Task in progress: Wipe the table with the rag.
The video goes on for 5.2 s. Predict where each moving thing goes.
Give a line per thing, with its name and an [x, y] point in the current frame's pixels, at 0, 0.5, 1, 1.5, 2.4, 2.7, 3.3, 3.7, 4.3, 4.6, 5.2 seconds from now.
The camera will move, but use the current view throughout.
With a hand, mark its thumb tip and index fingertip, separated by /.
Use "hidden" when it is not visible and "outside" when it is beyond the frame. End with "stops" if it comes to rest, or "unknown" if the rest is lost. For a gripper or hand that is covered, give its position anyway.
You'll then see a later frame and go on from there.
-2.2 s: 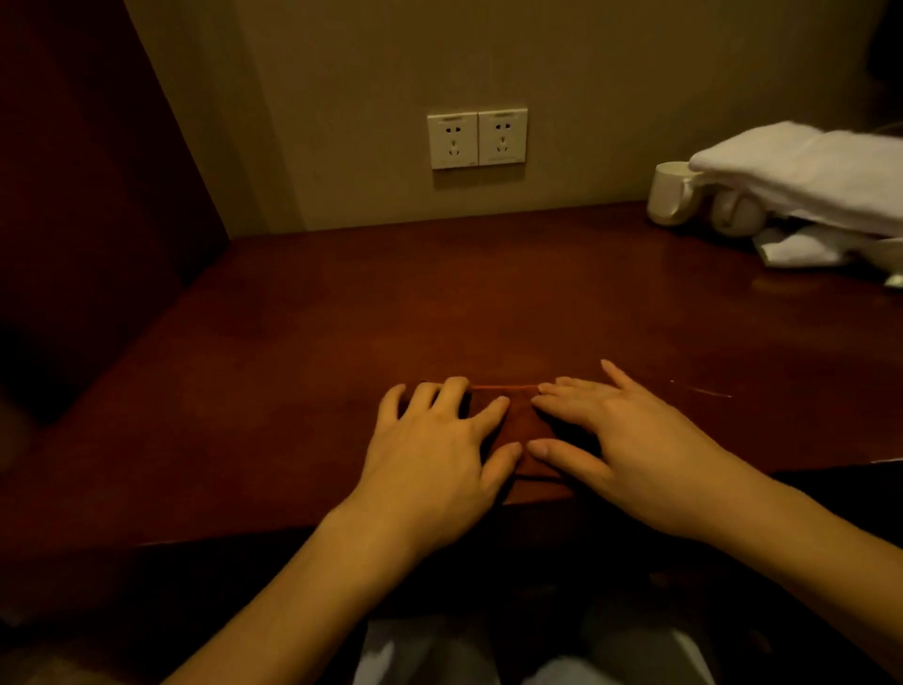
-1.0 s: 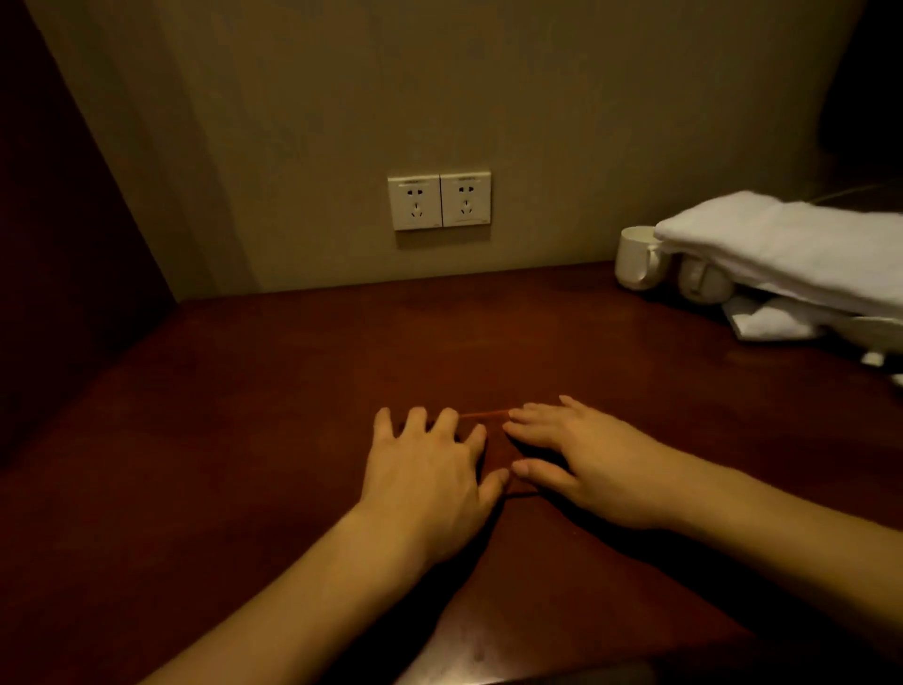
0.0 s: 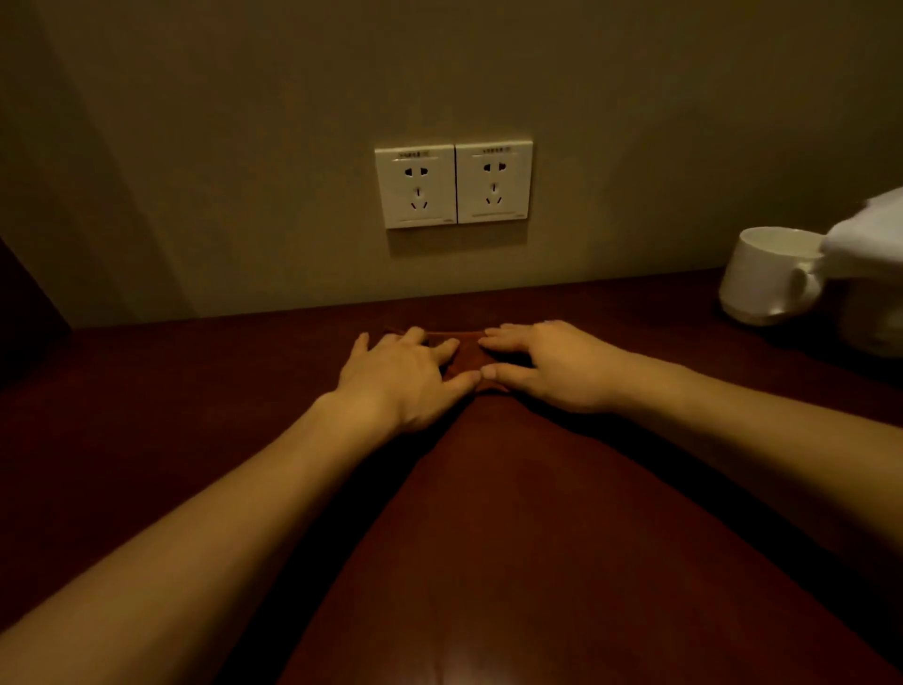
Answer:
reddish-brown rag: [467, 359] [476, 390] [476, 403] [459, 312] [618, 460] [677, 554] [606, 397] [665, 486] outside outside outside
left hand: [480, 372]/[456, 337] [490, 400]/[462, 356] [493, 420]/[466, 369] [470, 320]/[448, 297] [651, 482]/[600, 419] [734, 603]/[652, 491] [635, 415]/[593, 368] [701, 516]/[642, 439] unknown
right hand: [478, 372]/[474, 335] [490, 398]/[480, 357] [493, 418]/[481, 369] [469, 316]/[465, 295] [643, 474]/[609, 412] [725, 592]/[669, 488] [633, 414]/[609, 366] [699, 511]/[660, 437] outside outside outside

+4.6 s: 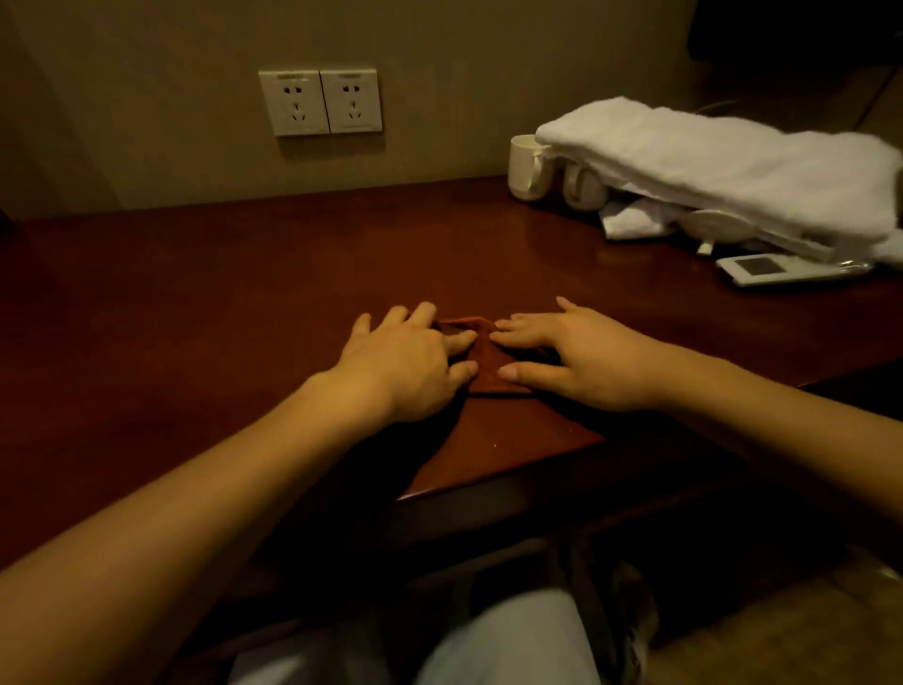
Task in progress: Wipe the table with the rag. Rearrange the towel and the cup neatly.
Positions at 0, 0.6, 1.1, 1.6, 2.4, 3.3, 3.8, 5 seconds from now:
reddish-brown rag: [483, 356] [486, 384] [516, 423] [498, 287] [454, 194] [490, 227] [605, 318] hidden
left hand: [478, 355]/[477, 322] [487, 393]/[484, 349] [519, 422]/[514, 380] [500, 292]/[498, 270] [453, 199]/[451, 191] [491, 238]/[490, 227] [611, 335]/[601, 310] [649, 162]/[650, 113]
right hand: [500, 372]/[482, 327] [504, 393]/[483, 349] [538, 440]/[507, 382] [509, 296]/[496, 271] [457, 194]/[461, 204] [497, 238]/[491, 228] [618, 341]/[602, 299] [767, 191]/[820, 108]

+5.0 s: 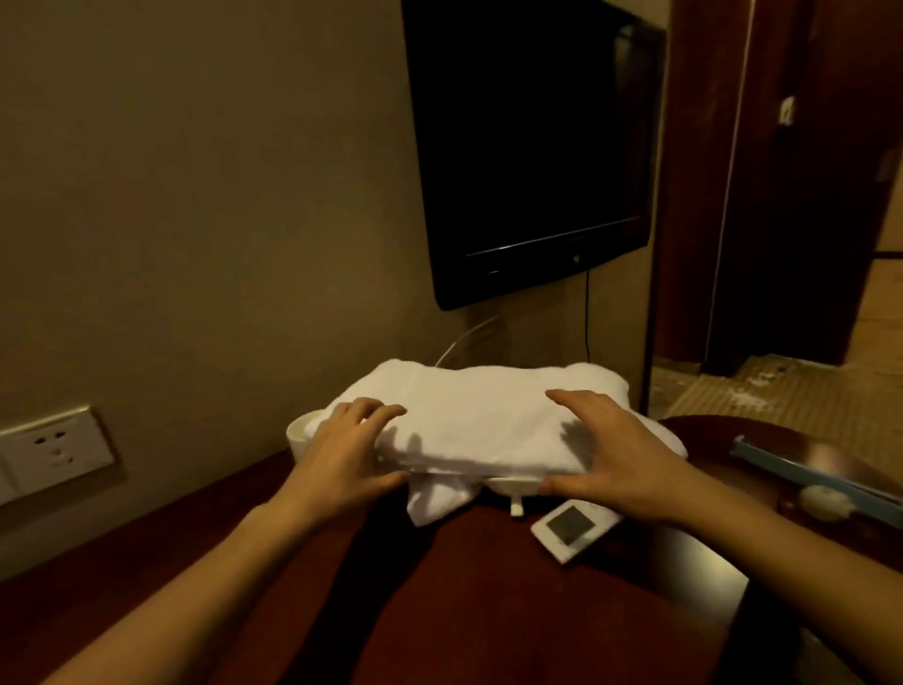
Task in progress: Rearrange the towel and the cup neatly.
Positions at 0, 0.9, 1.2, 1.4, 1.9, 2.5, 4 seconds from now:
folded white towel: [483, 417] [462, 417] [462, 419] [460, 428] [467, 427] [469, 431] outside
left hand: [415, 473]/[405, 407] [367, 427]/[378, 417] [379, 438]/[384, 433] [375, 402]/[379, 399] [419, 413]/[376, 373] [432, 422]/[385, 368] outside
right hand: [534, 486]/[542, 386] [565, 466]/[555, 398] [546, 433]/[559, 408] [543, 417]/[580, 377] [515, 410]/[588, 369] [513, 417]/[572, 362] outside/[84, 498]

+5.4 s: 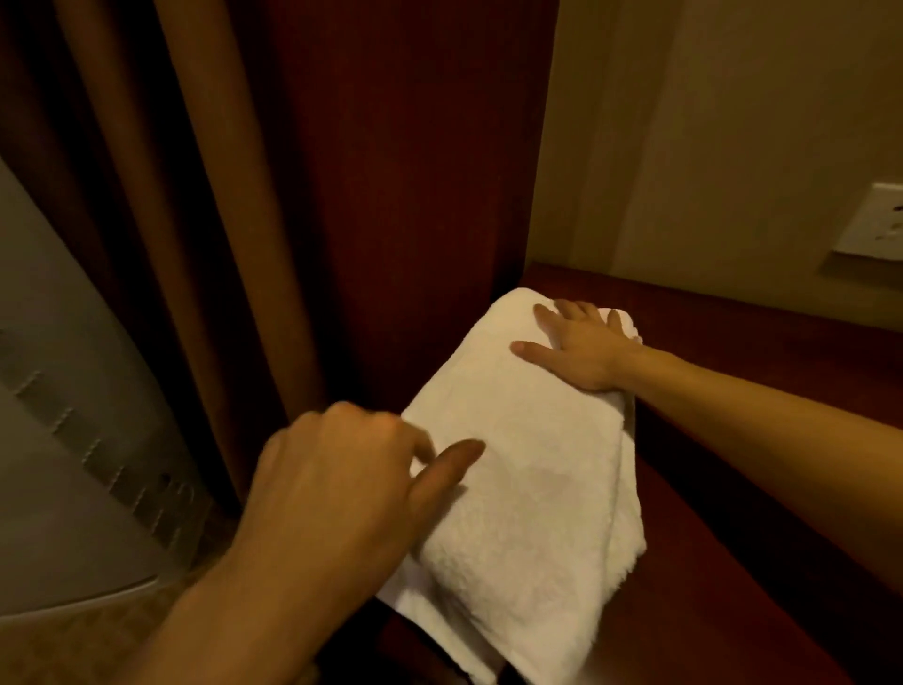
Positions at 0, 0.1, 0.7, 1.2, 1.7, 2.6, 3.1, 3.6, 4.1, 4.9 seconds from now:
folded white towel: [519, 473] [517, 475] [507, 477] [555, 347] stops
black rectangular box: hidden hidden hidden hidden hidden hidden hidden outside outside [611, 264]
left hand: [501, 460]/[451, 450] [535, 459]/[500, 404] [575, 549]/[533, 415] [731, 519]/[644, 373] outside outside unknown
right hand: [516, 343]/[537, 302] [515, 345]/[536, 303] [525, 354]/[544, 306] [671, 395]/[680, 327] outside unknown

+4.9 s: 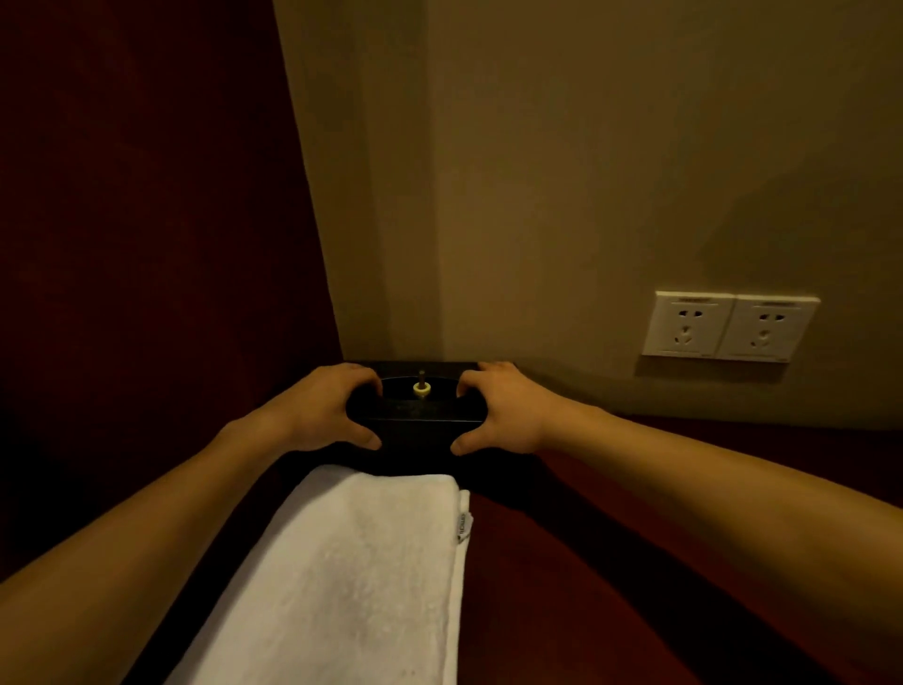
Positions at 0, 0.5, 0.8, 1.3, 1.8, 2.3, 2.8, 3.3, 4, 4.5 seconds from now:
white mug: outside outside outside outside outside outside outside outside [671, 409] [552, 408]
white mug: outside outside outside outside outside outside outside outside [803, 422] [642, 411]
left hand: [384, 441]/[386, 394] [380, 438]/[386, 389] [460, 435]/[450, 340] outside outside outside outside outside [720, 469]/[712, 456] [581, 464]/[570, 454]
right hand: [449, 450]/[457, 397] [444, 450]/[451, 391] [504, 448]/[509, 348] outside outside outside outside outside [758, 477]/[770, 482] [602, 463]/[610, 461]

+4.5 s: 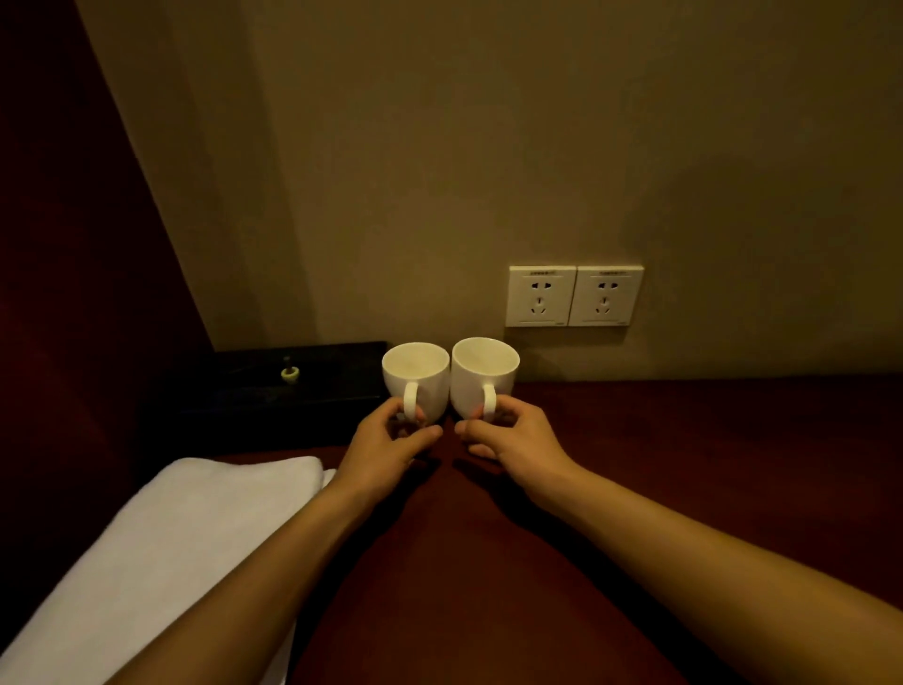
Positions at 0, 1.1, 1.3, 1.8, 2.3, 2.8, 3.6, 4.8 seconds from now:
white mug: [484, 376] [483, 377] [484, 376] [494, 374] [491, 373] [509, 368] stops
left hand: [437, 431]/[428, 423] [379, 431]/[334, 370] [366, 434]/[332, 375] [361, 428]/[330, 364] [512, 407]/[481, 349] [843, 529]/[806, 434] outside outside
right hand: [455, 428]/[466, 425] [469, 421]/[471, 415] [469, 422]/[471, 413] [483, 396]/[473, 417] [501, 408]/[513, 401] [857, 523]/[853, 448] outside outside/[891, 455]

